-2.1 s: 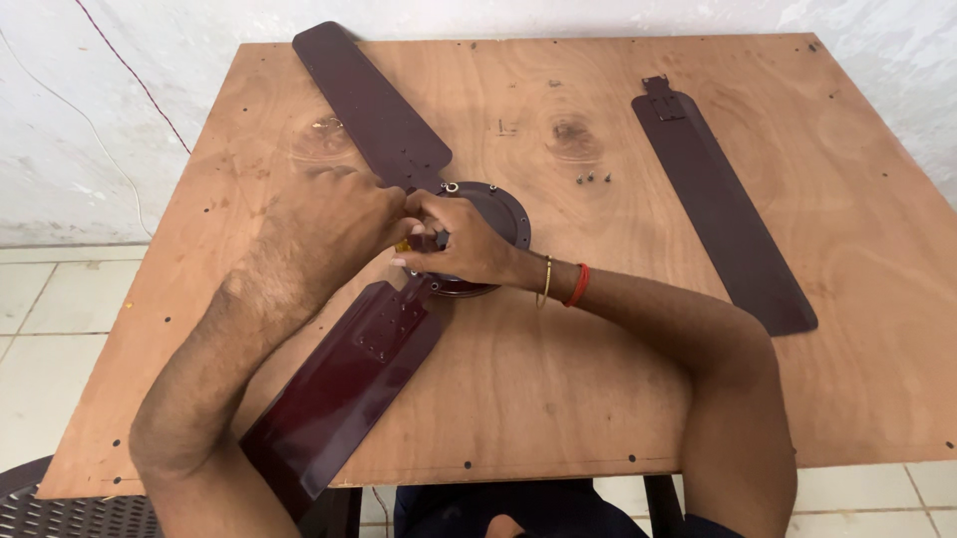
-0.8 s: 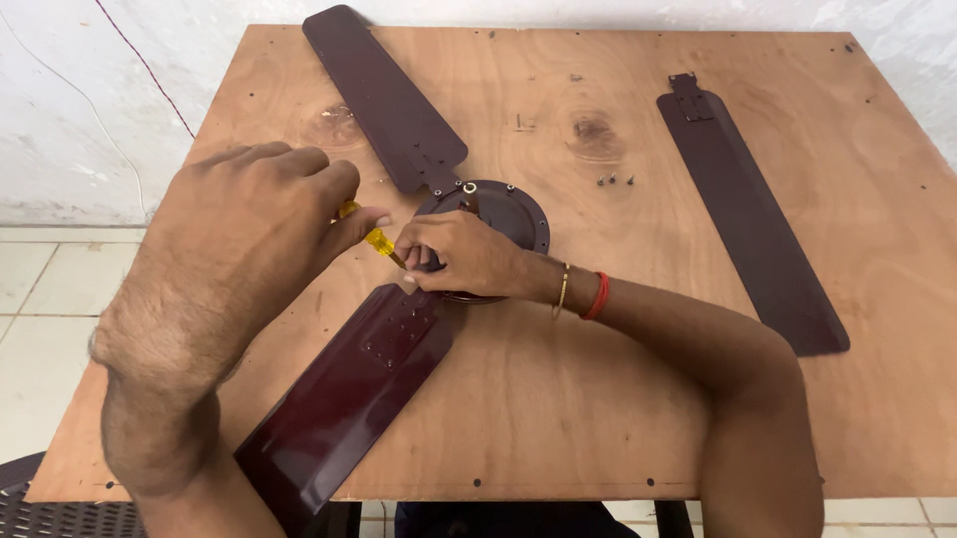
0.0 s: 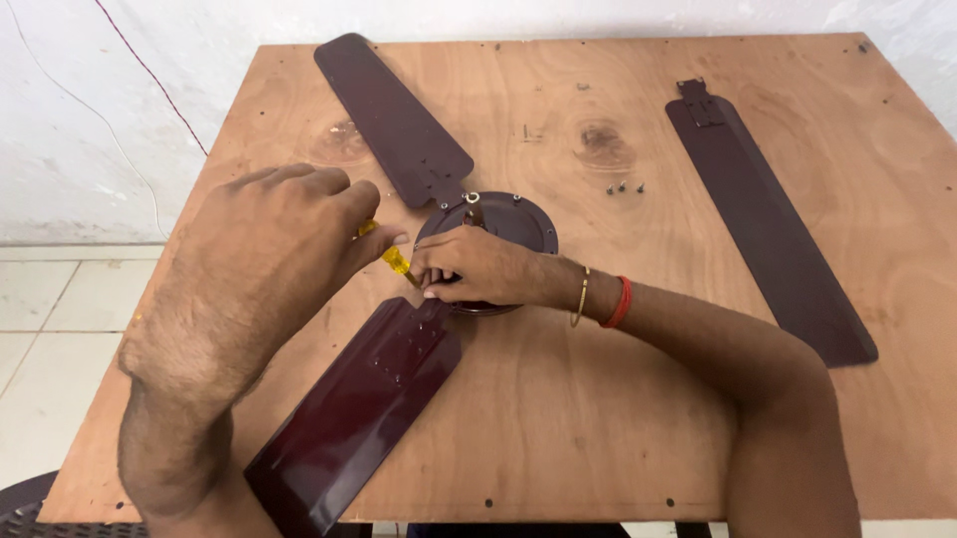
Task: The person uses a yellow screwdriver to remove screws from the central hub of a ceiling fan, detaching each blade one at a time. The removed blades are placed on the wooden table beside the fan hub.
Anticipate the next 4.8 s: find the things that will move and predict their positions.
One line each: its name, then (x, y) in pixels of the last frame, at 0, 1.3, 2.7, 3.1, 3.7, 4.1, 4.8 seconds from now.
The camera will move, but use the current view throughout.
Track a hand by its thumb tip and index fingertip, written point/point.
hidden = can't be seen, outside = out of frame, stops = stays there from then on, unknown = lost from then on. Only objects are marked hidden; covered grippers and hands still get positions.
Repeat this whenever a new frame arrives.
left hand: (387, 245)/(332, 243) (390, 243)/(346, 240) (414, 246)/(374, 226) (407, 249)/(387, 224) (408, 247)/(373, 220) (405, 254)/(361, 232) (398, 256)/(376, 223)
right hand: (429, 297)/(422, 280) (436, 298)/(420, 283) (412, 287)/(410, 268) (407, 291)/(404, 255) (407, 279)/(401, 258) (406, 289)/(406, 260) (409, 281)/(401, 264)

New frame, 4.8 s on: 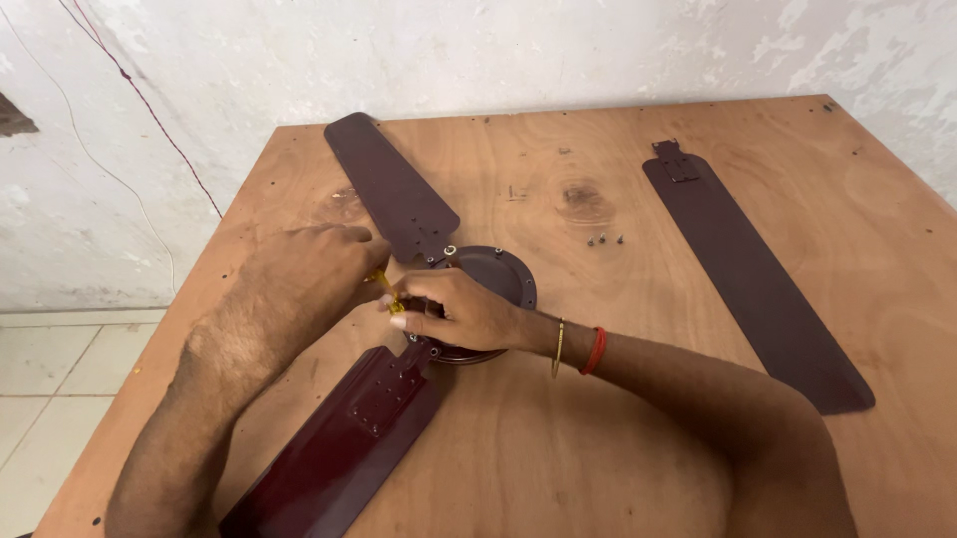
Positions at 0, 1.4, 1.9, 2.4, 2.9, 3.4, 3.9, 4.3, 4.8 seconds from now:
left hand: (386, 298)/(366, 268) (386, 301)/(369, 267) (394, 299)/(352, 292) (378, 306)/(380, 263) (383, 295)/(357, 279) (399, 294)/(360, 288) (384, 304)/(364, 273) (391, 296)/(346, 291) (381, 302)/(365, 276)

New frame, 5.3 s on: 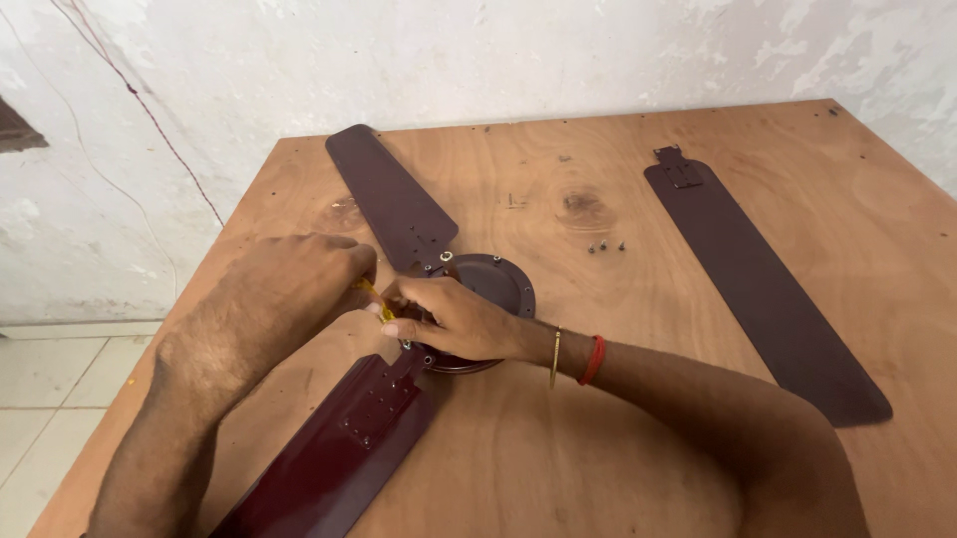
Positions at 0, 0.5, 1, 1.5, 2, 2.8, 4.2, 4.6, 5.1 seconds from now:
small metal screw: (405, 345) hidden hidden hidden hidden hidden hidden (636, 245) (635, 248)
left hand: (366, 308)/(347, 285) (377, 298)/(334, 288) (374, 310)/(328, 299) (370, 297)/(336, 291) (366, 293)/(324, 299) (362, 292)/(324, 295) (363, 291)/(322, 279) stops
right hand: (387, 332)/(386, 311) (386, 344)/(387, 325) (402, 359)/(389, 337) (403, 356)/(395, 337) (409, 355)/(396, 342) (411, 351)/(394, 342) (543, 250)/(537, 249) (638, 245)/(631, 234) (641, 250)/(629, 232)

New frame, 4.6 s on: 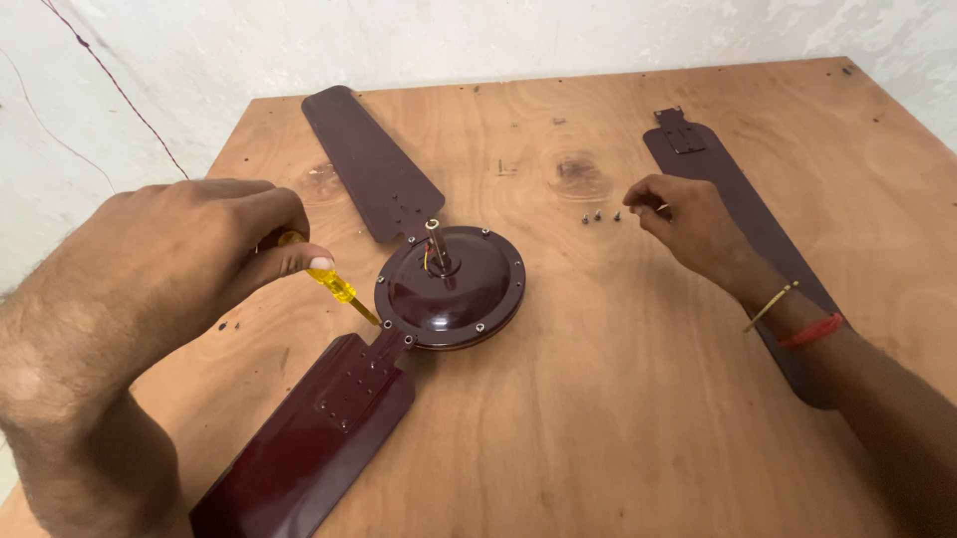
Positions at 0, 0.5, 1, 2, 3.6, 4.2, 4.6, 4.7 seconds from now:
yellow screwdriver: (333, 281) (331, 278) (333, 278) (304, 247) (323, 1) (470, 186) (492, 212) (501, 222)
maroon fan blade: (304, 445) (304, 445) (304, 445) (304, 445) (625, 55) (766, 183) stops
left hand: (310, 265)/(269, 257) (317, 258)/(271, 251) (314, 255)/(269, 265) (287, 228)/(277, 209) (291, 23)/outside (445, 178)/(437, 158) (469, 203)/(466, 187) (479, 212)/(476, 198)
right hand: (635, 209)/(628, 196) (638, 215)/(626, 195) (624, 217)/(618, 184) (362, 356)/(337, 282) (664, 161)/(707, 46) (774, 244)/(845, 207) (758, 247)/(824, 217) (758, 249)/(823, 221)

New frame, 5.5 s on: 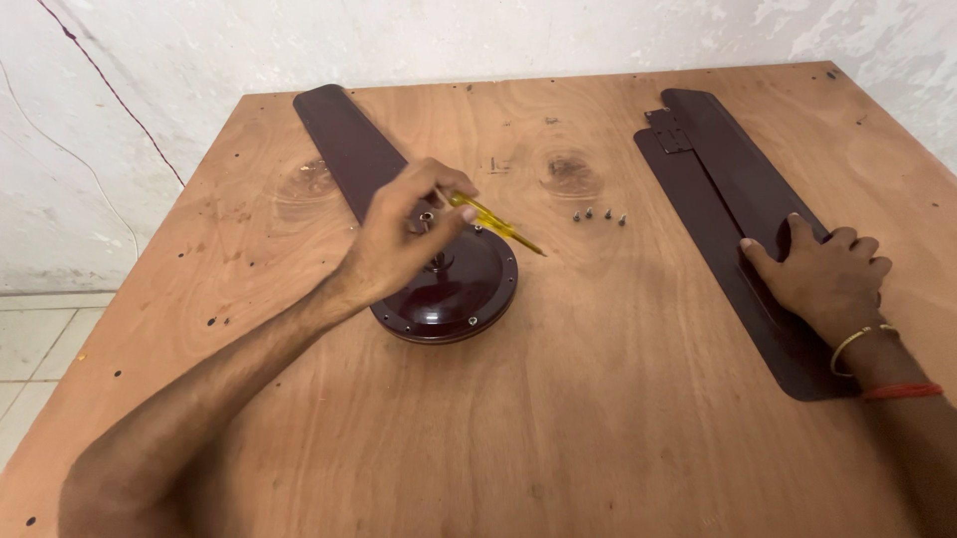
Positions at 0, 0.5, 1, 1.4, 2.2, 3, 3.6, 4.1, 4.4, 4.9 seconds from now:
yellow screwdriver: (492, 221) (325, 256) (394, 270) hidden hidden (470, 160) stops
maroon ceiling fan hub with blade: (443, 281) (443, 281) (449, 284) (481, 259) (530, 192) stops
left hand: (470, 212)/(471, 194) (319, 229)/(347, 213) (433, 357)/(422, 248) (492, 320)/(457, 226) (529, 176)/(510, 165) (475, 134)/(473, 110) (477, 134)/(475, 99) stops
right hand: (748, 249)/(802, 225) (740, 237)/(796, 208) (650, 272)/(671, 218) (513, 332)/(498, 270) (556, 190)/(542, 189) (464, 144)/(464, 123) (473, 155)/(467, 122) stops

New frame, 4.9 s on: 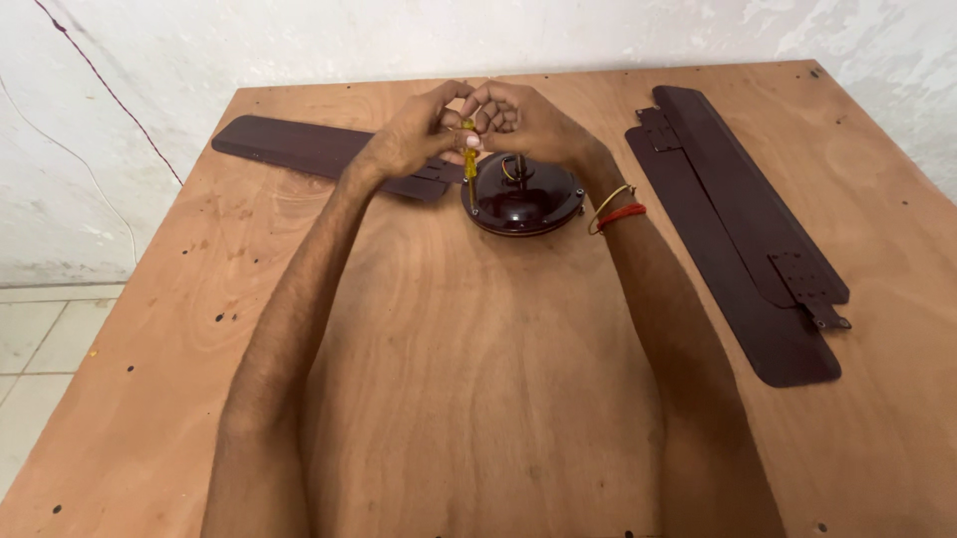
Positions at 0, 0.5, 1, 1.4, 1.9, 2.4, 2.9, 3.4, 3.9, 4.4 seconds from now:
yellow screwdriver: (470, 161) (448, 131) (446, 133) (453, 146) (456, 146) (457, 150) (457, 150) (459, 145) (460, 150) (463, 135)
left hand: (473, 134)/(477, 96) (454, 108)/(459, 87) (451, 115)/(460, 97) (456, 128)/(460, 121) (458, 133)/(463, 123) (461, 140)/(463, 127) (462, 144)/(463, 128) (464, 143)/(462, 127) (465, 145)/(447, 131) (470, 148)/(456, 138)
right hand: (472, 148)/(464, 120) (488, 129)/(494, 102) (506, 142)/(517, 151) (504, 133)/(496, 148) (506, 98)/(513, 97) (475, 138)/(475, 133) (455, 161)/(473, 154) (459, 158)/(474, 149) (451, 165)/(474, 150) (450, 161)/(481, 152)

